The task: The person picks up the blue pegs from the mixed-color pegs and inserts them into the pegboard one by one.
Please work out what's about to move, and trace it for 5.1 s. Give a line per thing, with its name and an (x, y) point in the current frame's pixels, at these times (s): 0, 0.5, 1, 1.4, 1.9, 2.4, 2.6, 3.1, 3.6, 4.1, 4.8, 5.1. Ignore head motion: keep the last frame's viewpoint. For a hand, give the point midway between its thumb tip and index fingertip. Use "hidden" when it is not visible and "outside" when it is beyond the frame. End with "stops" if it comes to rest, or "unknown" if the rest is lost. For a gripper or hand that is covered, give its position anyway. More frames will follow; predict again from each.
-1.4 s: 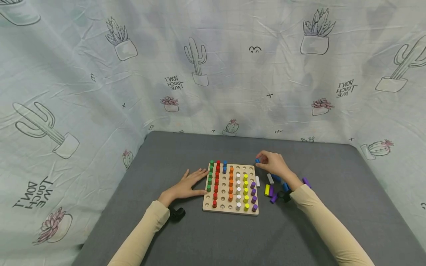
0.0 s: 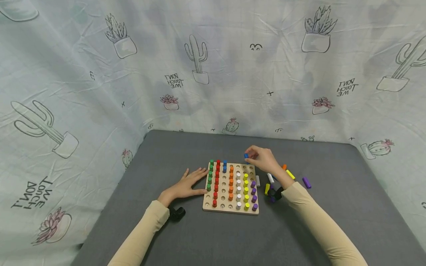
blue peg: (246, 157) (242, 159) (237, 161) (235, 162) (232, 165) (228, 168) (227, 170) (226, 173) stops
right hand: (244, 158) (239, 159) (235, 160) (232, 162) (229, 164) (226, 168) (225, 170) (224, 173) stops

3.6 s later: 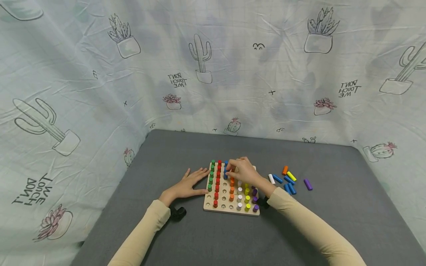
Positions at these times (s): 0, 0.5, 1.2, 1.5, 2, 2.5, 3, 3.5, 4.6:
right hand: (225, 174) (225, 175) (226, 176) (226, 176) (228, 175) (233, 170) (242, 168) (250, 168) (267, 171)

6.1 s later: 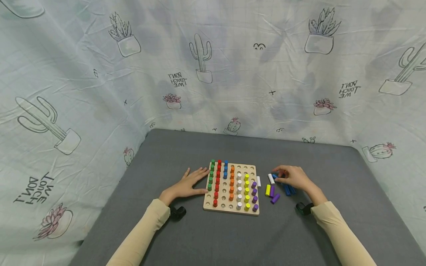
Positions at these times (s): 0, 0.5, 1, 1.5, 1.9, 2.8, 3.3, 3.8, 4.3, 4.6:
blue peg: (276, 177) (276, 176) (276, 172) (276, 168) (273, 166) (263, 163) (258, 162) (253, 163) (249, 162) (247, 162)
right hand: (273, 177) (274, 176) (274, 172) (273, 169) (271, 167) (261, 164) (256, 162) (252, 163) (247, 163) (244, 163)

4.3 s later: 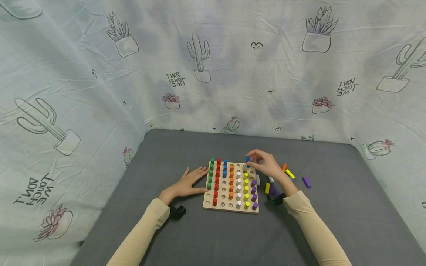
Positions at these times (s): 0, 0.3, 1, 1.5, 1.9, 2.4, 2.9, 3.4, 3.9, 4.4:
blue peg: (248, 161) (246, 161) (240, 163) (236, 165) (232, 169) (229, 172) (226, 175) (226, 177) stops
right hand: (246, 162) (243, 161) (237, 163) (233, 165) (230, 168) (226, 172) (224, 174) (224, 177) stops

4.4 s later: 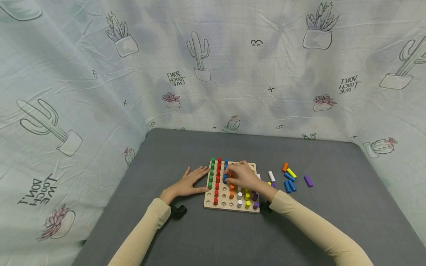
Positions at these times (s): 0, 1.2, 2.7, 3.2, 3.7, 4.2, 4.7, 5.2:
right hand: (224, 179) (226, 181) (244, 172) (250, 171) (258, 173) (266, 171) (275, 172) (281, 174)

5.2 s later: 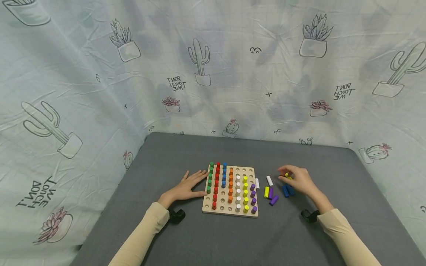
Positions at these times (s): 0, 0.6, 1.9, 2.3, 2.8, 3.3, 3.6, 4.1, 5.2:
blue peg: hidden hidden (285, 181) (284, 179) (283, 175) (281, 171) (281, 170) (278, 169) (269, 167)
right hand: (278, 176) (283, 178) (283, 181) (283, 180) (280, 176) (279, 173) (279, 171) (276, 167) (268, 165)

